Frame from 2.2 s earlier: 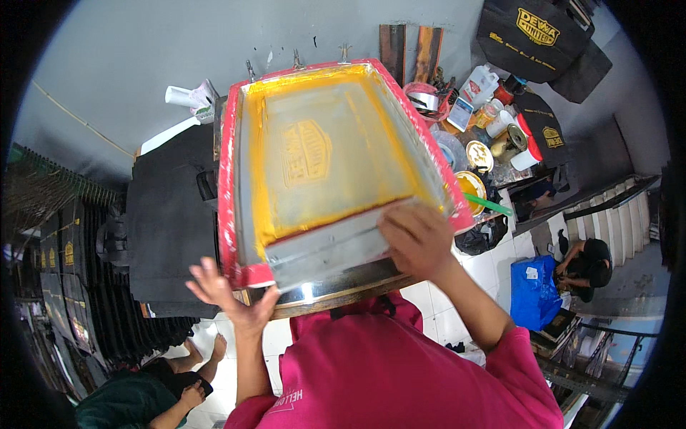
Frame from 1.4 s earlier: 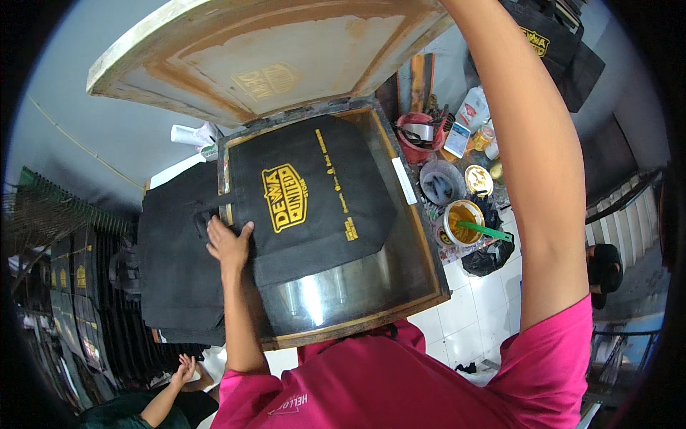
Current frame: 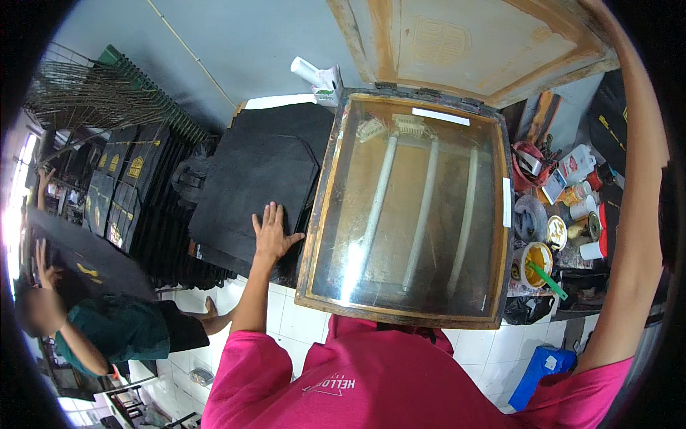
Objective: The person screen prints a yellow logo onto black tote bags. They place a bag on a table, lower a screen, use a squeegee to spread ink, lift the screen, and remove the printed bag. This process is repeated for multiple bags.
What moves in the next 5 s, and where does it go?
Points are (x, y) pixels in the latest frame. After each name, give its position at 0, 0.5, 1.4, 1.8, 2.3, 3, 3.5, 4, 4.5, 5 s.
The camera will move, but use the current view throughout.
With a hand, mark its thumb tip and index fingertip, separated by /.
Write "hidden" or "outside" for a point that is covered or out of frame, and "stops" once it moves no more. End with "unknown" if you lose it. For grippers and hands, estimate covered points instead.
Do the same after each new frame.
red-edged printing screen frame: hidden hidden hidden hidden (467, 55) (430, 195) stops
metal-handled squeegee: hidden hidden hidden hidden hidden (428, 245) (422, 207) (431, 96) (426, 121) (423, 186)
black tote bag: (255, 198) (263, 198) (429, 205) (436, 200) (446, 198) hidden hidden hidden hidden hidden
left hand: (294, 228)/(279, 208) (305, 219)/(313, 220) (491, 190)/(465, 136) (496, 186)/(467, 133) (511, 154)/(476, 111) (390, 292)/(390, 306) (390, 296)/(387, 315) (382, 301)/(396, 300) (403, 116)/(401, 105) (398, 184)/(395, 179)

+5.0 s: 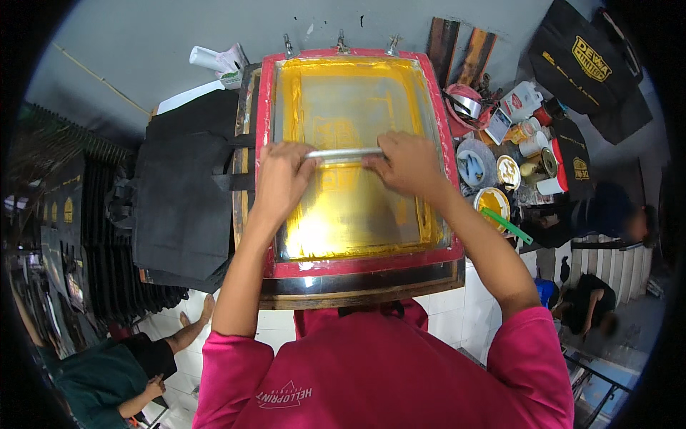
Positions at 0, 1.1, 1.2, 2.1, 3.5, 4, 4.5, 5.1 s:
red-edged printing screen frame: (352, 159) (360, 125) (363, 86) outside outside hidden hidden (358, 157)
metal-handled squeegee: (345, 156) (360, 86) outside hidden hidden hidden hidden (370, 239)
black tote bag: hidden (384, 225) (384, 225) (168, 211) hidden hidden hidden hidden
black tote bag: (182, 206) (182, 206) (182, 206) hidden (335, 177) (353, 170) (354, 164) hidden
left hand: (316, 160)/(312, 154) (230, 215)/(110, 176) (174, 170)/(117, 134) (133, 217)/(120, 214) (414, 143)/(373, 93) (434, 137)/(395, 86) (434, 110)/(391, 67) (336, 276)/(341, 281)
right hand: (366, 163)/(388, 154) (494, 115)/(485, 77) (490, 42)/(488, 14) unknown

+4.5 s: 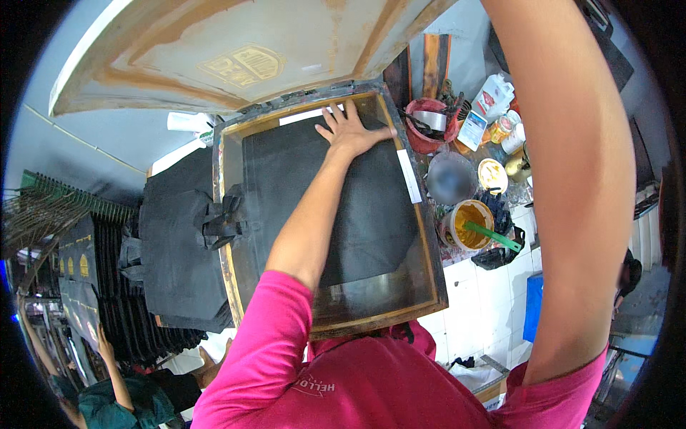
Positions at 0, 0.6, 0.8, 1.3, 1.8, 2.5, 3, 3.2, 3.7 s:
metal-handled squeegee: hidden (334, 275) (328, 262) (324, 233) (297, 102) (297, 137) (309, 217) (320, 273) (328, 291)
left hand: (393, 134)/(346, 100) (316, 310)/(322, 313) (318, 309)/(324, 319) (317, 311)/(325, 324) (303, 318)/(319, 314) (271, 144)/(267, 139) (281, 228)/(277, 223) (288, 284)/(286, 275) (293, 316)/(246, 296)

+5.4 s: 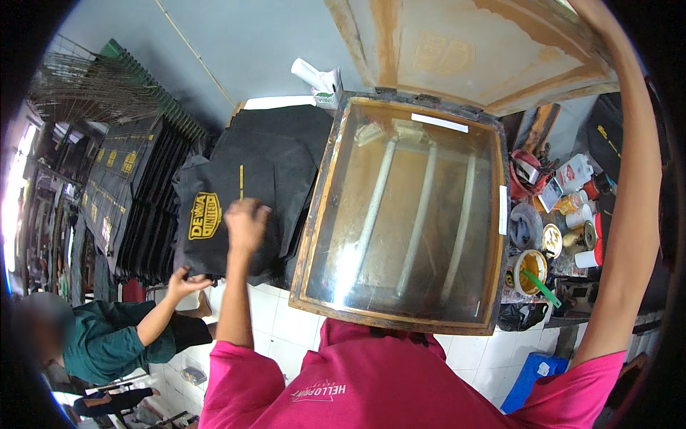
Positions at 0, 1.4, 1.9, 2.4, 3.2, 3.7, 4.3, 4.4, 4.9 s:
red-edged printing screen frame: (472, 51) hidden hidden (414, 43) (423, 196) stops
metal-handled squeegee: hidden hidden hidden hidden (440, 104) (416, 108) (391, 130) (387, 153) (389, 240)
black tote bag: hidden (408, 214) (420, 209) (418, 202) hidden hidden hidden hidden hidden
left hand: (266, 211)/(257, 202) (480, 199)/(453, 145) (491, 192)/(461, 138) (498, 172)/(469, 124) (370, 302)/(382, 304) (298, 276)/(310, 294) (296, 275)/(310, 294) (295, 274)/(309, 292) (289, 271)/(305, 286)

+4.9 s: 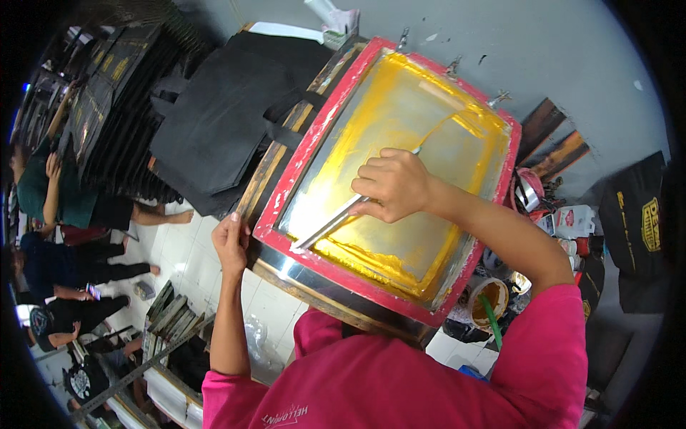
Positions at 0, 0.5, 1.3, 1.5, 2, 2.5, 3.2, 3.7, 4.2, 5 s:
metal-handled squeegee: (343, 214) (435, 132) (454, 89) (461, 96) (462, 201) (442, 236) (474, 72) (436, 85) (440, 81) (407, 155)
left hand: (231, 213)/(245, 233) (224, 212)/(235, 234) (229, 216)/(240, 238) (241, 212)/(247, 236) (248, 220)/(250, 244) (250, 221)/(252, 245) (235, 203)/(244, 227) (313, 101)/(311, 118) (417, 66)/(418, 58) (378, 139)/(377, 129)
right hand: (356, 214)/(372, 195) (444, 139)/(444, 134) (462, 97)/(474, 98) (473, 107)/(486, 113) (465, 218)/(477, 230) (449, 235)/(459, 251) (491, 87)/(493, 89) (453, 97)/(457, 92) (458, 95)/(475, 104) (424, 172)/(447, 178)

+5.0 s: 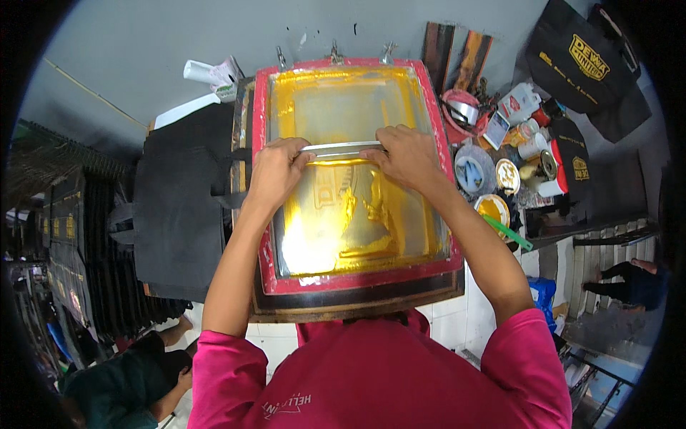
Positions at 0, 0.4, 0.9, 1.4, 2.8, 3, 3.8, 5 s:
red-edged printing screen frame: (354, 172) (354, 172) (354, 172) (351, 108) hidden outside outside hidden
metal-handled squeegee: (341, 151) (348, 258) (355, 264) (359, 28) hidden hidden hidden hidden
black tote bag: hidden hidden hidden (388, 238) (164, 275) hidden hidden hidden
black tote bag: (177, 220) (177, 220) (177, 220) (177, 220) hidden (185, 213) (294, 213) hidden
left hand: (310, 155)/(305, 147) (308, 272)/(312, 260) (311, 291)/(277, 263) (190, 223)/(111, 197) (234, 246)/(220, 234) (224, 251)/(210, 239) (333, 247)/(332, 234) unknown
right hand: (363, 155)/(385, 146) (380, 262)/(391, 249) (390, 271)/(387, 258) (472, 45)/(485, 37) unknown

